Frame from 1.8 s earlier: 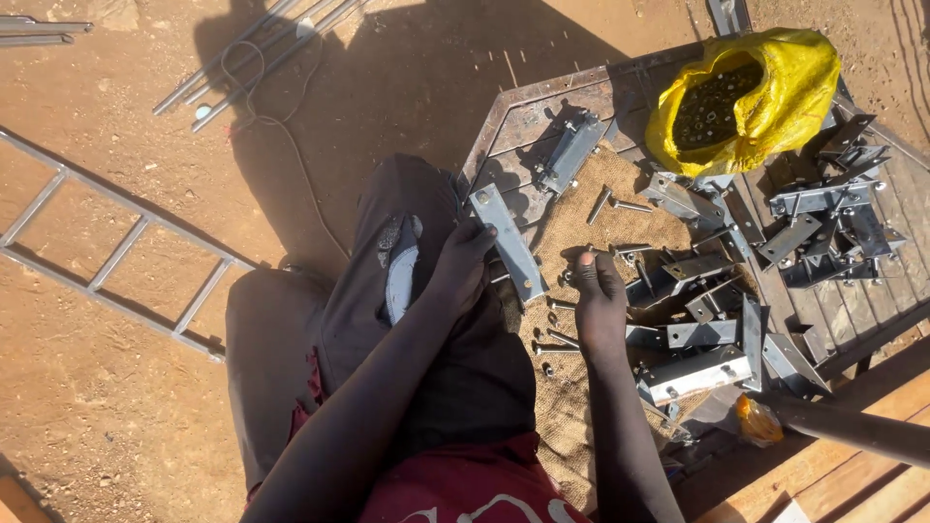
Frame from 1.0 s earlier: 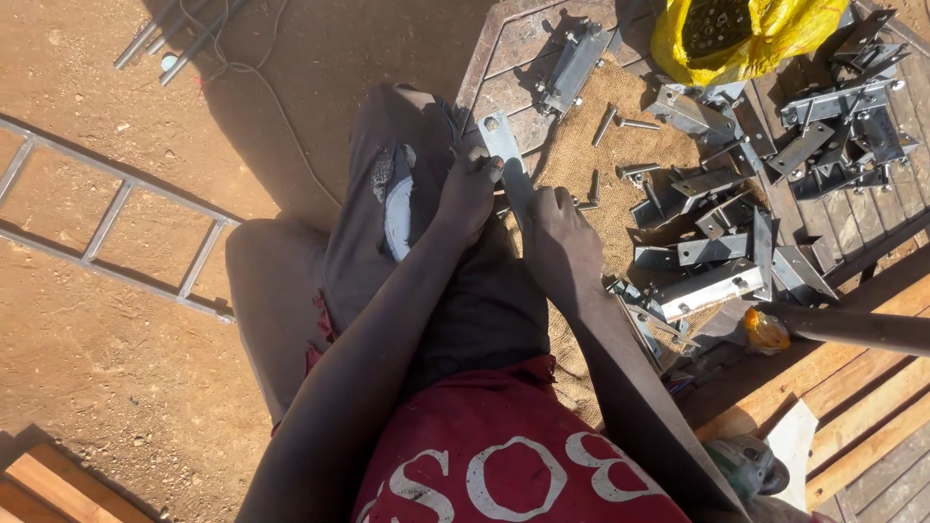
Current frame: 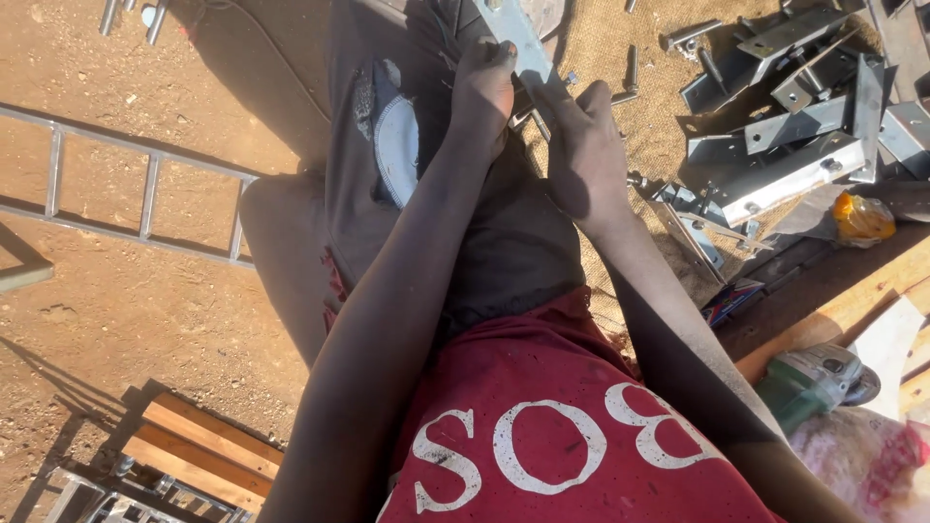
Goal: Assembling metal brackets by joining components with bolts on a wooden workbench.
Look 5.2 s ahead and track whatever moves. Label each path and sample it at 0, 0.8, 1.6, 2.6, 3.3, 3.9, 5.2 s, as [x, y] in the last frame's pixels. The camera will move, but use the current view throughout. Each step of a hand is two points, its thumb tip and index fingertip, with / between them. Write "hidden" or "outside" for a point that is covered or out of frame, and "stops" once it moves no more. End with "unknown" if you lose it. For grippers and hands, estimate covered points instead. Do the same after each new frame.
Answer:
grey metal angle bracket with bolts: [520, 46] [513, 64] [517, 73] [517, 85] [522, 86] [519, 86] [502, 92]
small steel hex nut: hidden hidden hidden outside outside outside [530, 1]
left hand: [514, 47]/[498, 64] [497, 27]/[474, 15] [547, 22]/[507, 17] outside outside outside/[536, 8] outside/[506, 23]
right hand: [562, 114]/[537, 79] [593, 97]/[608, 83] [598, 43]/[588, 45] [538, 3]/outside [557, 1]/outside [541, 1]/outside outside

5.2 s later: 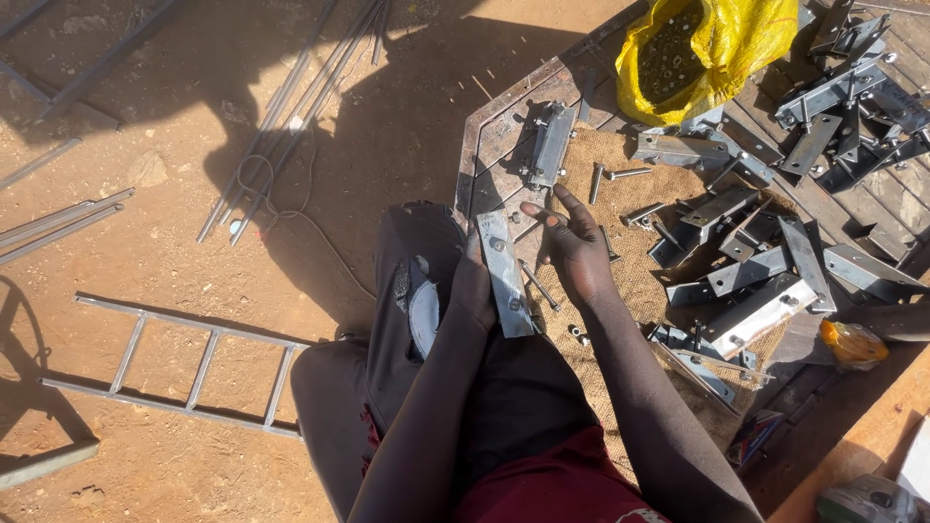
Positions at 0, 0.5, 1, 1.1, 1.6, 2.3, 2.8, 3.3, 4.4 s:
grey metal angle bracket with bolts: [504, 273] [504, 275] [506, 276] [508, 277] [509, 278] [514, 273] [500, 252] [572, 242] [502, 260]
left hand: [480, 220]/[502, 228] [484, 221]/[506, 237] [487, 219]/[509, 237] [489, 220]/[512, 237] [488, 220]/[515, 234] [486, 227]/[509, 236] [475, 230]/[501, 231] [516, 236]/[522, 258] [463, 231]/[469, 212]
right hand: [546, 219]/[553, 186] [539, 221]/[543, 187] [531, 220]/[536, 213] [522, 231]/[523, 219] [523, 232]/[523, 222] [558, 213]/[544, 238] [521, 284]/[526, 287] [588, 215]/[581, 232] [580, 322]/[585, 313]

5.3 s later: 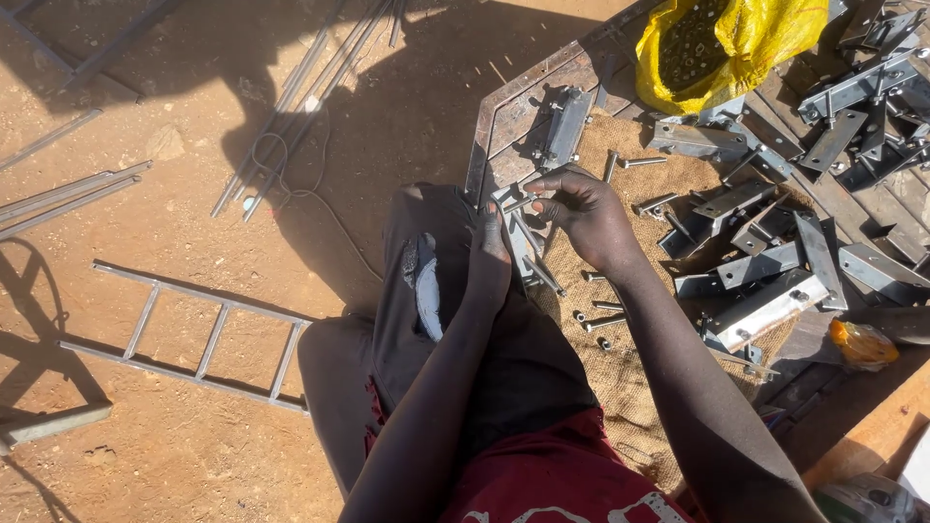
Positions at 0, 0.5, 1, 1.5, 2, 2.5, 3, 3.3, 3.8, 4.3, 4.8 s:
left hand: [496, 207]/[496, 195] [504, 204]/[499, 188] [489, 209]/[496, 201] [488, 196]/[494, 191] [497, 197]/[507, 186] [509, 195]/[505, 181] [499, 203]/[515, 190] [498, 202]/[512, 189] stops
right hand: [531, 202]/[527, 186] [532, 187]/[539, 208] [559, 193]/[565, 151] [546, 195]/[558, 145] [539, 206]/[557, 154] [552, 198]/[564, 155] [524, 211]/[526, 194] [520, 208]/[522, 203] [517, 208]/[518, 196] [521, 208]/[521, 194] [514, 199]/[521, 186]

